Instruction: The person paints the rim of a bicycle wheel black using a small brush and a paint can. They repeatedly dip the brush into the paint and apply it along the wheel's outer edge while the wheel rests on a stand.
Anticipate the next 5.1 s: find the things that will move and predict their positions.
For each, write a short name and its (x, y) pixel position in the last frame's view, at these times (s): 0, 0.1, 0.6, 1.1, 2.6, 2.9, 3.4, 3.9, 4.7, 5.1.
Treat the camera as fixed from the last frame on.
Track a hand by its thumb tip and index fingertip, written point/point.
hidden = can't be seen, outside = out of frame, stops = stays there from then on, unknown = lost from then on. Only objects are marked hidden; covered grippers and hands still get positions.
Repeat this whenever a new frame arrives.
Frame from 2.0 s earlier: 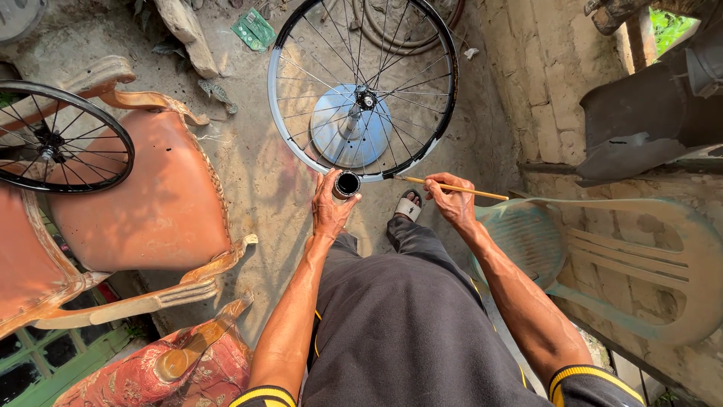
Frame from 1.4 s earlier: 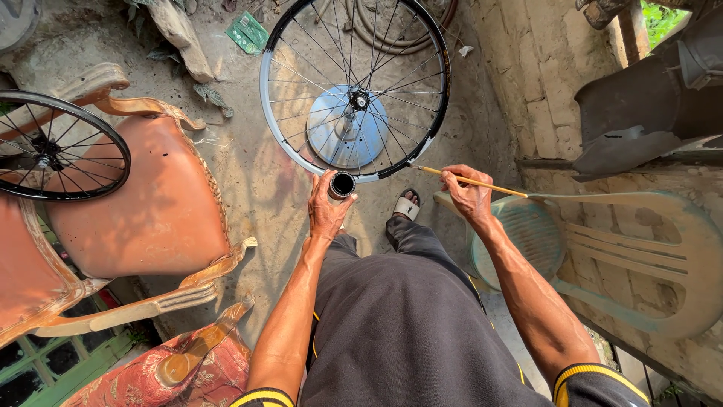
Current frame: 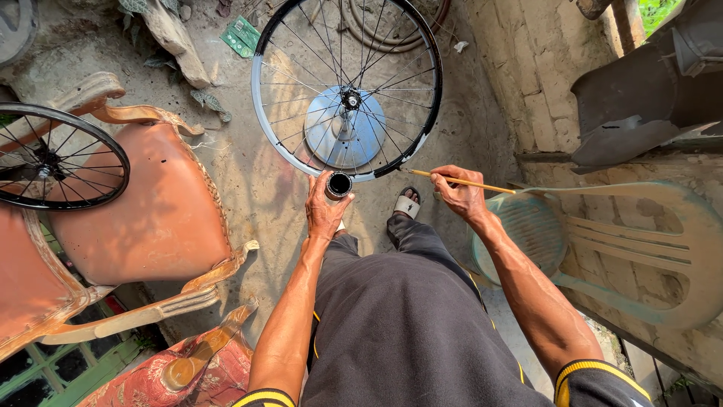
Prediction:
thin wooden paintbrush: (459, 181) (458, 180) (465, 176) (468, 175) (486, 158) (480, 161) (484, 153) (480, 147) (448, 137) (450, 134)
right hand: (434, 175)/(433, 171) (433, 173)/(433, 170) (438, 169)/(438, 165) (441, 168)/(440, 164) (460, 149)/(459, 145) (453, 155)/(452, 151) (457, 148)/(455, 144) (452, 142)/(451, 138) (433, 138)/(426, 133) (436, 137)/(429, 129)

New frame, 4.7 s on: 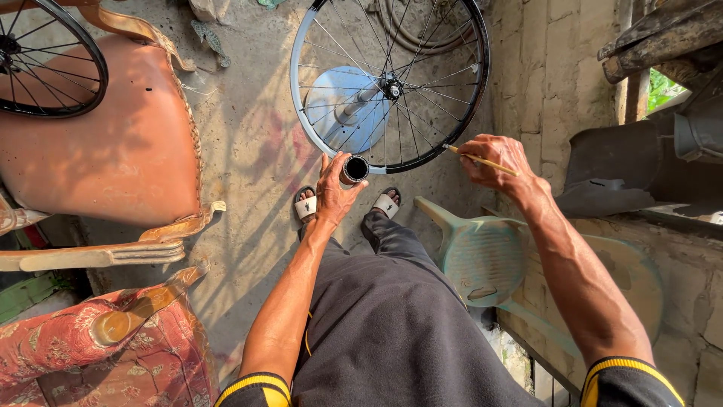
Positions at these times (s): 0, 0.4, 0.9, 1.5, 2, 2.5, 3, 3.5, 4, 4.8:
thin wooden paintbrush: (480, 161) (482, 158) (482, 163) (530, 168) (503, 193) (534, 172) (529, 176) (550, 158) (490, 199) (456, 199)
right hand: (466, 158)/(460, 151) (468, 157)/(462, 148) (475, 163)/(471, 158) (505, 159)/(502, 156) (481, 184)/(479, 179) (513, 158)/(509, 155) (507, 164)/(502, 159) (528, 143)/(524, 138) (467, 189)/(464, 185) (438, 188)/(434, 186)

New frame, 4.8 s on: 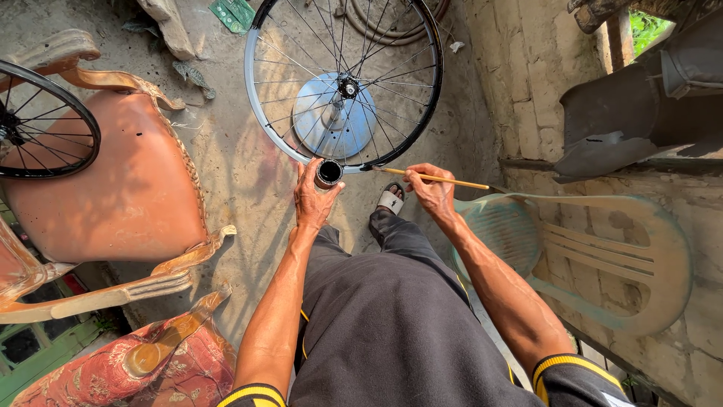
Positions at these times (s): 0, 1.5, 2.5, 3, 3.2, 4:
thin wooden paintbrush: (430, 177) (418, 171) (421, 182) (467, 165) (483, 151) (491, 139)
right hand: (409, 170)/(406, 169) (397, 165)/(396, 164) (400, 176)/(399, 174) (443, 157)/(442, 156) (460, 143)/(458, 142) (469, 135)/(467, 131)

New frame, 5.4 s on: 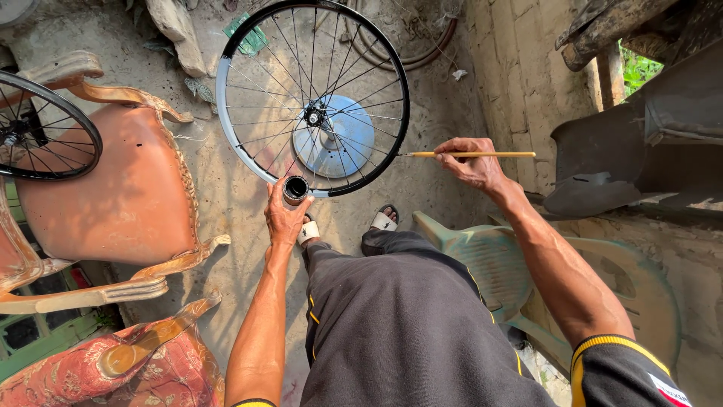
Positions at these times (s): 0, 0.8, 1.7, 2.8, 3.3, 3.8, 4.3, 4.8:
small can of black paint: (295, 190) (300, 186) (296, 185) (264, 203) stops
thin wooden paintbrush: (468, 155) (491, 119) (487, 175) (383, 224) (323, 200) (315, 204) (318, 203) (307, 197)
left hand: (313, 200)/(288, 177) (317, 193)/(292, 175) (314, 192)/(288, 173) (282, 213)/(258, 186) (278, 210)/(256, 184) stops
right hand: (441, 157)/(438, 151) (464, 122)/(459, 118) (466, 165)/(462, 160) (359, 213)/(359, 204) (310, 193)/(304, 176) (303, 194)/(297, 179) (303, 193)/(302, 176) (296, 190)/(291, 176)

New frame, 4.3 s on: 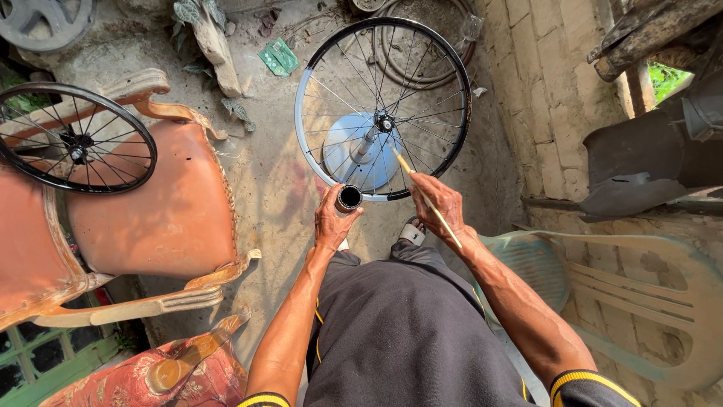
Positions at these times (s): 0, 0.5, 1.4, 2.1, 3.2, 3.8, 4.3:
small can of black paint: (348, 199) (348, 201) (348, 203) (368, 197) (387, 207) (351, 205) (365, 204)
thin wooden paintbrush: (426, 198) (417, 192) (421, 195) (455, 218) (451, 231) (445, 249) (462, 203)
left hand: (363, 211)/(344, 185) (363, 214)/(343, 187) (363, 215)/(344, 188) (382, 211)/(366, 182) (396, 223)/(385, 191) (364, 218)/(348, 188) (382, 213)/(359, 187)
right hand: (410, 190)/(411, 173) (405, 186)/(402, 172) (409, 189)/(406, 176) (428, 203)/(424, 199) (424, 219)/(423, 214) (424, 233)/(423, 220) (447, 193)/(448, 180)

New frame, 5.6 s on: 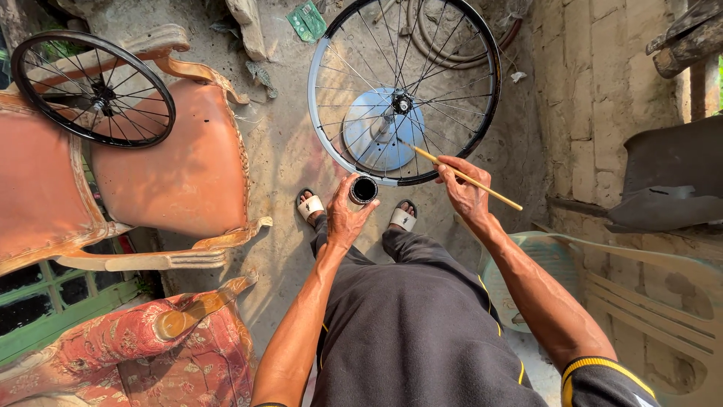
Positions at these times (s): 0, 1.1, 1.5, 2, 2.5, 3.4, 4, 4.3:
thin wooden paintbrush: (462, 175) (466, 190) (459, 199) (459, 203) (466, 198) stops
left hand: (378, 202)/(357, 174) (380, 205)/(359, 176) (381, 206)/(361, 178) (381, 208)/(361, 180) (380, 209)/(359, 180) (379, 213)/(361, 185) stops
right hand: (441, 165)/(439, 156) (443, 180)/(442, 170) (439, 189)/(438, 179) (438, 193)/(437, 182) (445, 187)/(443, 177) stops

